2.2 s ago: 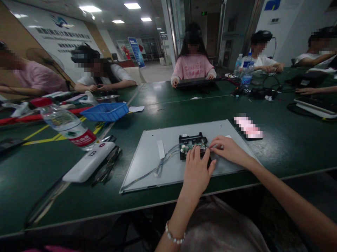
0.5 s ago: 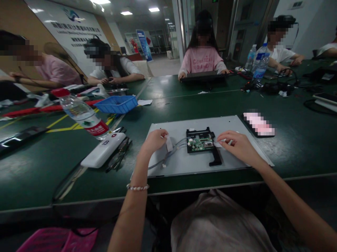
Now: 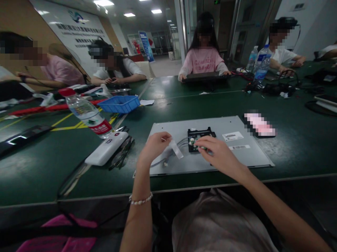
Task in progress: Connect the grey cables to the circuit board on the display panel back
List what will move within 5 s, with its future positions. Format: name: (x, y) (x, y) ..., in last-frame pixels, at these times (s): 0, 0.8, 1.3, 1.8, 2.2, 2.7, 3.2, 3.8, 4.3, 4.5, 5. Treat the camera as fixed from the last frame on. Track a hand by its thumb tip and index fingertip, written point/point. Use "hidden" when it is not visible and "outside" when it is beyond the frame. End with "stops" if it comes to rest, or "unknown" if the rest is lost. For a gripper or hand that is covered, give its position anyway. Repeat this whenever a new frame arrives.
long white tape strip: (176, 149) (174, 149) (177, 152) (176, 150) (174, 143) (173, 135) stops
short white tape piece: (219, 144) (219, 144) (219, 144) (219, 145) (222, 138) (230, 136) (239, 133) stops
small white tape piece: (193, 130) (193, 130) (193, 130) (193, 130) (193, 130) (193, 130) (193, 129) (217, 125) stops
left hand: (171, 139)/(173, 141) (176, 155)/(178, 148) (176, 153)/(174, 141) (180, 160)/(180, 152) (171, 148)/(173, 147) (175, 142)/(173, 145) (178, 143)/(178, 142) (177, 143)/(177, 141) (175, 142)/(175, 137) (173, 142)/(173, 135) (169, 141)/(169, 133)
right hand: (201, 150)/(193, 148) (177, 186)/(175, 161) (182, 187)/(177, 167) (223, 150)/(218, 145) (227, 141)/(223, 141) (229, 133)/(224, 130) (193, 132)/(191, 126) (221, 125)/(216, 126) (222, 126)/(218, 125) stops

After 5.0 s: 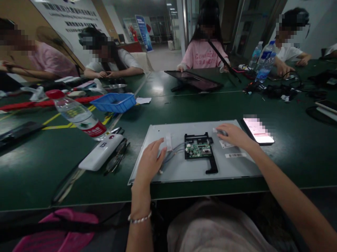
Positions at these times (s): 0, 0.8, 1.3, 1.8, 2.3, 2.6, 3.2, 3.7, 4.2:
short white tape piece: (237, 144) (237, 144) (237, 144) (237, 144) (237, 144) (237, 144) (233, 142) (227, 141) (218, 149)
small white tape piece: (215, 130) (214, 130) (214, 128) (206, 127) (191, 135) stops
left hand: (165, 149)/(166, 140) (164, 149)/(162, 137) (171, 149)/(169, 138) (207, 159)/(200, 145) (208, 162)/(200, 146) (207, 162)/(200, 146) (218, 162)/(215, 149) (216, 162)/(210, 147) (216, 163)/(211, 148)
right hand: (219, 135)/(215, 129) (217, 132)/(215, 130) (217, 131)/(214, 130) (207, 128)/(204, 128) (194, 135)/(191, 136) (194, 136)/(190, 135) (231, 142)/(228, 138) (230, 142)/(225, 138) (221, 145)/(218, 146)

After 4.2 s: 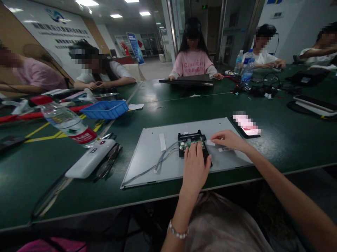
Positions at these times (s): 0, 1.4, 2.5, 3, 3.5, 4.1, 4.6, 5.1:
long white tape strip: (162, 141) (162, 141) (166, 157) (164, 161) (164, 161) (165, 159) (165, 158) (157, 141)
short white tape piece: (210, 143) (208, 148) (208, 148) (208, 148) (208, 148) (208, 148) (207, 144) (221, 135)
left hand: (209, 157)/(203, 143) (186, 148)/(185, 137) (162, 149)/(164, 151) (160, 158)/(163, 150) (166, 162)/(167, 155) (167, 161)/(170, 154) (164, 157)/(167, 157) (159, 150)/(161, 151)
right hand: (213, 141)/(210, 142) (215, 143)/(211, 143) (193, 158)/(184, 152) (168, 187)/(168, 169) (168, 196)/(169, 172) (214, 151)/(208, 145) (213, 146)/(210, 147) (225, 137)/(219, 133)

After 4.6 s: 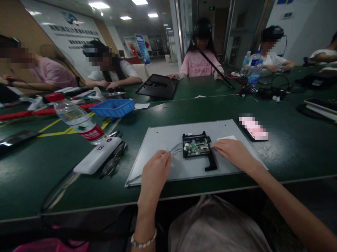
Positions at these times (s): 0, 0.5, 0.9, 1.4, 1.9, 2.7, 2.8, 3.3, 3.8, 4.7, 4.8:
long white tape strip: (171, 158) (163, 140) stops
short white tape piece: (213, 146) (228, 137) (232, 138) (232, 138) (232, 138) (232, 138) (232, 138) (232, 138) (231, 137) (229, 137) (226, 138)
small white tape piece: (188, 134) (188, 134) (188, 132) (202, 127) (216, 131) (206, 127) (198, 128) (188, 134) stops
left hand: (170, 157)/(172, 157) (165, 149)/(166, 151) (166, 149)/(167, 148) (165, 152)/(167, 151) (166, 151)/(169, 150) (204, 156)/(201, 146) (204, 156)/(201, 146) (203, 157)/(202, 147) (204, 157)/(202, 145) (209, 161)/(209, 149) (210, 161)/(209, 148)
right hand: (219, 148)/(215, 149) (232, 139)/(225, 135) (189, 136)/(187, 129) (202, 129)/(200, 129) (219, 128)/(216, 127) (208, 128)/(206, 129) (199, 128)/(198, 129) (190, 135)/(189, 137) (215, 130)/(210, 127) (229, 139)/(228, 139) (227, 138)/(225, 139)

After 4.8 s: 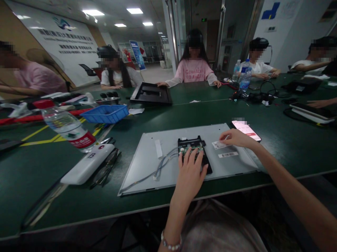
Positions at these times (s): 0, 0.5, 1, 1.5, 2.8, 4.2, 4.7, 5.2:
long white tape strip: (158, 148) (158, 148) (158, 148) (158, 148) (158, 148) (162, 168) (164, 168) (165, 171)
short white tape piece: (221, 142) (208, 150) (208, 152) (210, 154) stops
left hand: (205, 165)/(204, 153) (211, 167)/(208, 152) (212, 167)/(209, 155) (212, 168)/(209, 154) (158, 146)/(158, 134) (161, 164)/(164, 157) (165, 169)/(165, 162) (168, 168)/(166, 160)
right hand: (221, 142)/(220, 143) (209, 152)/(207, 153) (211, 154)/(207, 154) (214, 155)/(207, 151) (213, 156)/(209, 155) (171, 188)/(168, 178) (171, 192)/(167, 174) (176, 194)/(171, 177)

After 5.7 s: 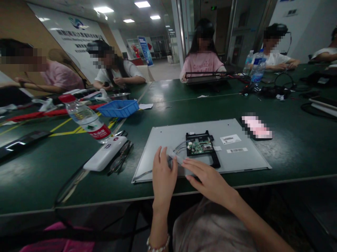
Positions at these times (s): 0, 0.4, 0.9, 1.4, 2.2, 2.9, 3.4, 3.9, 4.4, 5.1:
long white tape strip: (175, 156) (185, 163) (166, 145) (165, 141) stops
short white tape piece: (217, 148) (217, 147) (217, 147) (229, 134) (234, 137) (234, 137) (234, 137) (234, 137) (234, 137) hidden
small white tape piece: (191, 134) (191, 134) (191, 134) (191, 134) (192, 132) (215, 130) (214, 130) (191, 133) stops
left hand: (174, 159)/(170, 148) (188, 166)/(186, 161) (169, 156)/(172, 156) (170, 152)/(171, 152) (176, 156)/(177, 147) (176, 155)/(174, 142) (206, 155)/(201, 143) stops
right hand: (189, 178)/(180, 166) (223, 149)/(216, 144) (219, 148)/(217, 147) (228, 134)/(226, 132) (194, 131)/(192, 133) (219, 131)/(215, 130) (216, 130)/(214, 131) (193, 132)/(191, 133) (192, 131)/(190, 132) (200, 130)/(195, 129)

